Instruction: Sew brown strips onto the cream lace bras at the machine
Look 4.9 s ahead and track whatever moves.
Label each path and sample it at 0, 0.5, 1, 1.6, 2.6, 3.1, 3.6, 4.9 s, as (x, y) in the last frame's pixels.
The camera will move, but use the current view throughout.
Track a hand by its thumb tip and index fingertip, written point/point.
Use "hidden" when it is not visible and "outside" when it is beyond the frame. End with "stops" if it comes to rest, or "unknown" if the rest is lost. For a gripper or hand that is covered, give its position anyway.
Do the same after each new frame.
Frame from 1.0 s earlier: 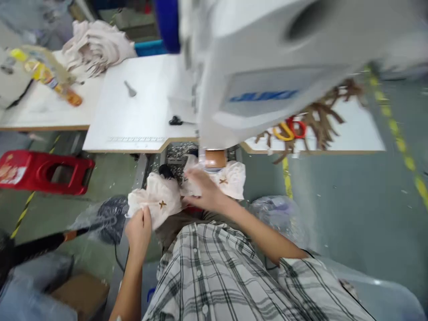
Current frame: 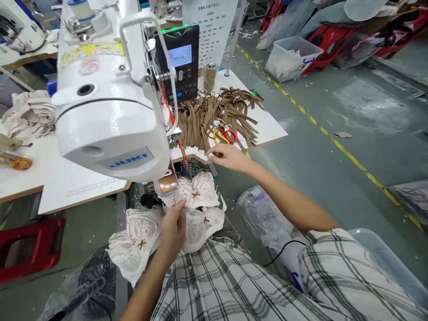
cream lace bra: (199, 225) (194, 235) (188, 234) (178, 213) (175, 216) (175, 215) (177, 215) (176, 211)
brown strip: (213, 155) (205, 223) (187, 201) (172, 181) hidden hidden hidden hidden
left hand: (183, 211)/(184, 201) (205, 250)/(209, 222) (195, 206)/(207, 218) (162, 195)/(164, 184) (164, 187)/(169, 184) (164, 185)/(169, 181) (163, 189)/(168, 186) (156, 195)/(159, 189)
right hand: (212, 158)/(207, 157) (195, 232)/(190, 234) unknown

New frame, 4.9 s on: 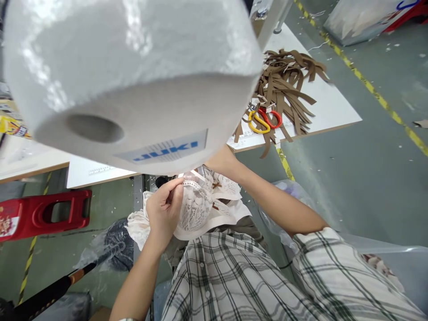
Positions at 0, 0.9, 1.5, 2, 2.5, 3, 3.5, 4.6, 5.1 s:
cream lace bra: (203, 209) (202, 204) (204, 204) (204, 205) (205, 203) (204, 203) (211, 225) (187, 254) (213, 236)
left hand: (179, 188)/(182, 180) (185, 181)/(191, 176) (186, 180)/(189, 175) (182, 182)/(188, 175) (179, 183)/(184, 176) (177, 182)/(176, 175) (199, 199)/(197, 199) (142, 216)/(150, 202) (210, 209)/(208, 215)

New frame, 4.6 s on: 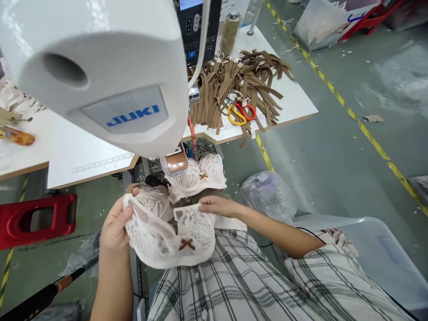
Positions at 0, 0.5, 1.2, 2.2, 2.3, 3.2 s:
cream lace bra: (173, 235) (195, 216) (191, 217) (194, 221) (192, 222) (196, 214)
brown strip: hidden hidden (245, 127) (191, 174) (194, 178) (191, 180)
left hand: (127, 202)/(136, 191) (192, 192)/(191, 199) (180, 193)/(180, 198) (193, 196)/(190, 208) (193, 196)/(191, 205) (189, 188)/(181, 206)
right hand: (200, 205)/(202, 211) (205, 170)/(203, 172) (240, 99)/(245, 103) (194, 186)/(189, 197) (191, 183)/(187, 191) (189, 189)/(185, 194)

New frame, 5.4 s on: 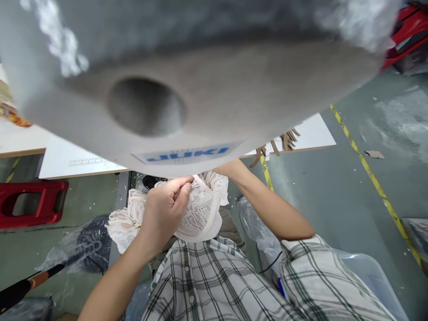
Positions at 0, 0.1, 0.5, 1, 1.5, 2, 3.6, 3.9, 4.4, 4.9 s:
cream lace bra: (199, 212) (199, 212) (200, 212) (199, 211) (200, 208) (199, 205) (205, 198) (204, 197) (201, 199) (197, 200)
left hand: (187, 185)/(193, 179) (187, 185)/(193, 178) (186, 187)/(191, 180) (182, 189)/(188, 182) (176, 190)/(181, 184) (177, 191)/(182, 181) (181, 188)/(185, 178) (178, 187)/(182, 179) (175, 186)/(179, 178) (171, 183)/(169, 185)

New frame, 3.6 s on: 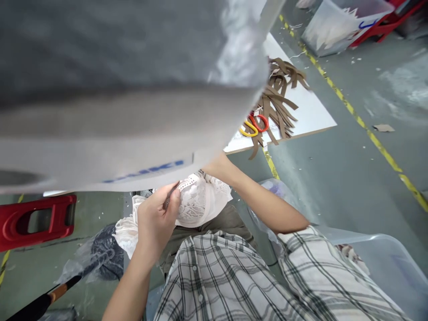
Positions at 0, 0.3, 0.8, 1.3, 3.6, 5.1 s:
cream lace bra: (202, 200) (200, 199) (197, 201) (193, 202) hidden (226, 283)
left hand: (176, 192)/(180, 182) (173, 192)/(177, 183) (171, 191)/(174, 182) (166, 188)/(165, 191) (130, 256)/(131, 271) (187, 232)/(185, 226)
right hand: (185, 150)/(185, 153) (190, 151)/(187, 151) (191, 178)/(197, 169) (189, 184)/(198, 173) unknown

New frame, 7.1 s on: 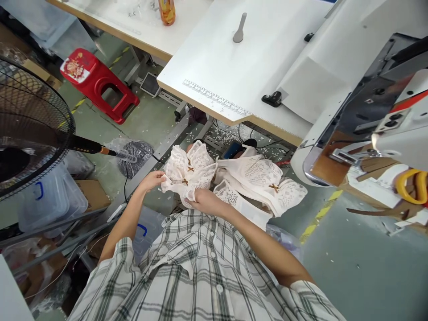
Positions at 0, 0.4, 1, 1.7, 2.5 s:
cream lace bra: (189, 174) (187, 173) (222, 210) (387, 248) (362, 243)
left hand: (168, 175)/(168, 174) (165, 177)/(166, 173) (190, 179)/(192, 167) (362, 219)/(336, 223) (349, 216)/(326, 218)
right hand: (186, 200)/(188, 203) (184, 193)/(187, 197) (220, 205)/(225, 209) outside outside

